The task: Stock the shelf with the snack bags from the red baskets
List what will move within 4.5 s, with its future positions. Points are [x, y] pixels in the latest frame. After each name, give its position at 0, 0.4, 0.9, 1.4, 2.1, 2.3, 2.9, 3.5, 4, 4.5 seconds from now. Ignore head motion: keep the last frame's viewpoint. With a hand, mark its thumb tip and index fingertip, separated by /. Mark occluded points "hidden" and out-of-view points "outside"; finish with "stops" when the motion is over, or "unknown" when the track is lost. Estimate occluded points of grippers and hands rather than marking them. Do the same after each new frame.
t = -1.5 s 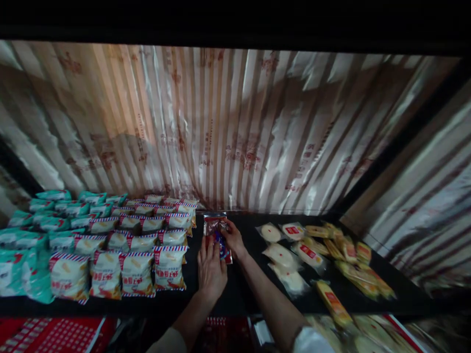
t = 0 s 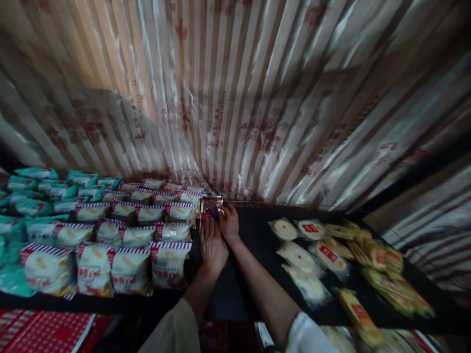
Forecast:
red and silver snack packet: hidden hidden hidden hidden outside outside outside [222, 259] [214, 224] [214, 226]
left hand: [220, 237]/[218, 222] [222, 306]/[232, 285] outside outside outside outside outside/[207, 320] [218, 268]/[220, 247] [217, 240]/[218, 225] [216, 237]/[218, 224]
right hand: [223, 213]/[219, 207] [233, 267]/[227, 255] outside/[194, 331] outside outside outside outside [226, 257]/[224, 249] [222, 230]/[224, 217] [221, 224]/[220, 216]

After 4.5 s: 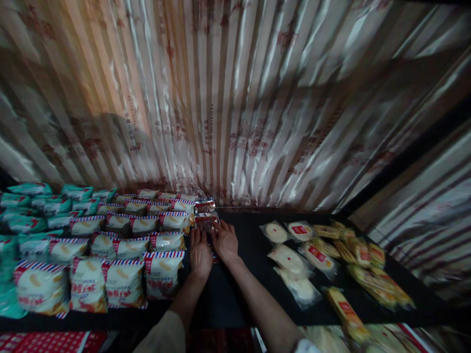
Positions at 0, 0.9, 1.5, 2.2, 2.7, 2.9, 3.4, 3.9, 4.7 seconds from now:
red and silver snack packet: [208, 232] [206, 223] [206, 224] [204, 228] stops
red and silver snack packet: hidden hidden hidden hidden hidden hidden outside [213, 325] [242, 305]
left hand: [210, 244]/[211, 231] [208, 240]/[207, 224] [205, 239]/[205, 229] outside outside outside outside outside outside
right hand: [214, 230]/[213, 222] [206, 221]/[205, 213] [210, 225]/[208, 216] outside outside outside outside outside/[248, 334] outside/[248, 339]

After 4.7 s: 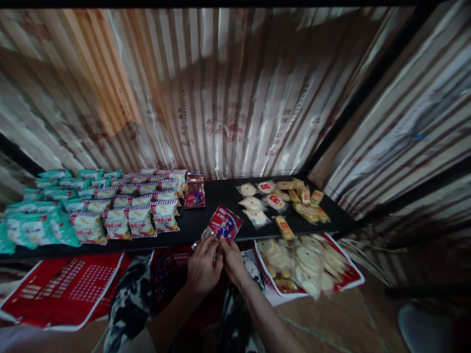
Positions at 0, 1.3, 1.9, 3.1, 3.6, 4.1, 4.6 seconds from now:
red and silver snack packet: [220, 230] [195, 214] [192, 216] stops
left hand: [218, 255]/[219, 243] [190, 228]/[187, 228] [188, 232]/[186, 229] unknown
right hand: [222, 235]/[217, 235] [201, 215]/[205, 200] [198, 217]/[195, 212] [204, 267]/[196, 264] unknown

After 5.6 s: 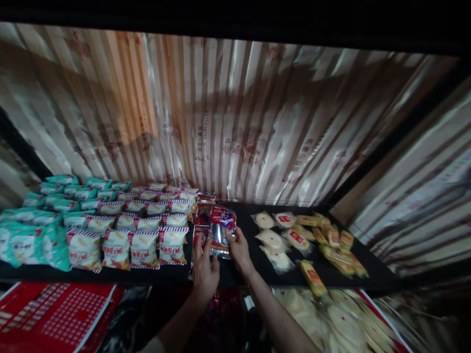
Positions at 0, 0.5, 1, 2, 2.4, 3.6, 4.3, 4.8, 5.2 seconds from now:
red and silver snack packet: [221, 231] [207, 204] stops
red and silver snack packet: hidden hidden hidden hidden hidden hidden [198, 330] [218, 284] [212, 237]
left hand: [212, 257]/[211, 239] [206, 226]/[208, 215] [206, 227]/[207, 215] [214, 256]/[215, 241] [199, 351]/[208, 334] [190, 345]/[193, 334] [194, 349]/[192, 340] [206, 293]/[202, 274] [202, 261]/[207, 250]
right hand: [227, 231]/[228, 226] [213, 205]/[215, 199] [210, 209]/[211, 205] [217, 237]/[213, 231] [210, 324]/[200, 314] [211, 325]/[204, 318] [212, 325]/[211, 331] [227, 275]/[228, 270] [222, 229]/[222, 226]

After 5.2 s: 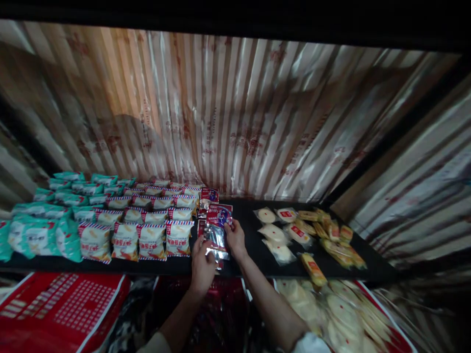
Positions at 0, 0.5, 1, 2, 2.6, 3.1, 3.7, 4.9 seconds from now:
red and silver snack packet: [216, 230] [210, 215] stops
red and silver snack packet: hidden hidden hidden hidden hidden hidden [217, 348] [217, 242]
left hand: [208, 253]/[212, 242] [207, 237]/[208, 226] [207, 239]/[206, 226] [210, 239]/[211, 228] [218, 330]/[232, 323] [207, 350]/[219, 345] unknown
right hand: [226, 223]/[226, 220] [220, 211]/[219, 210] [218, 213]/[222, 204] [212, 216]/[211, 208] [229, 297]/[226, 296] [230, 329]/[227, 314] [225, 320]/[216, 321] [224, 240]/[226, 233]

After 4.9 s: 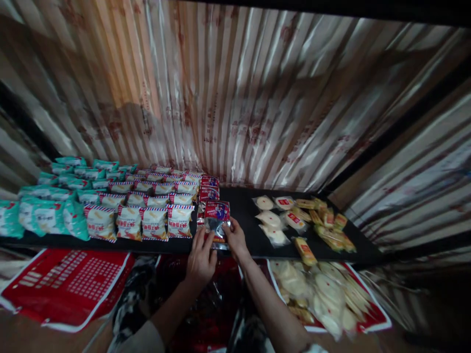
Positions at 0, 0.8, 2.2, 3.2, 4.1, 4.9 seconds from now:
red and silver snack packet: hidden hidden hidden [222, 297] [242, 261] [229, 245]
left hand: [212, 249]/[214, 232] [202, 242]/[206, 232] [213, 314]/[225, 313] [209, 302]/[206, 307] [206, 268]/[214, 258] [207, 254]/[210, 251]
right hand: [223, 223]/[225, 217] [217, 221]/[220, 212] [231, 285]/[226, 277] [226, 281]/[219, 257] [246, 266]/[246, 261] [234, 248]/[235, 244]

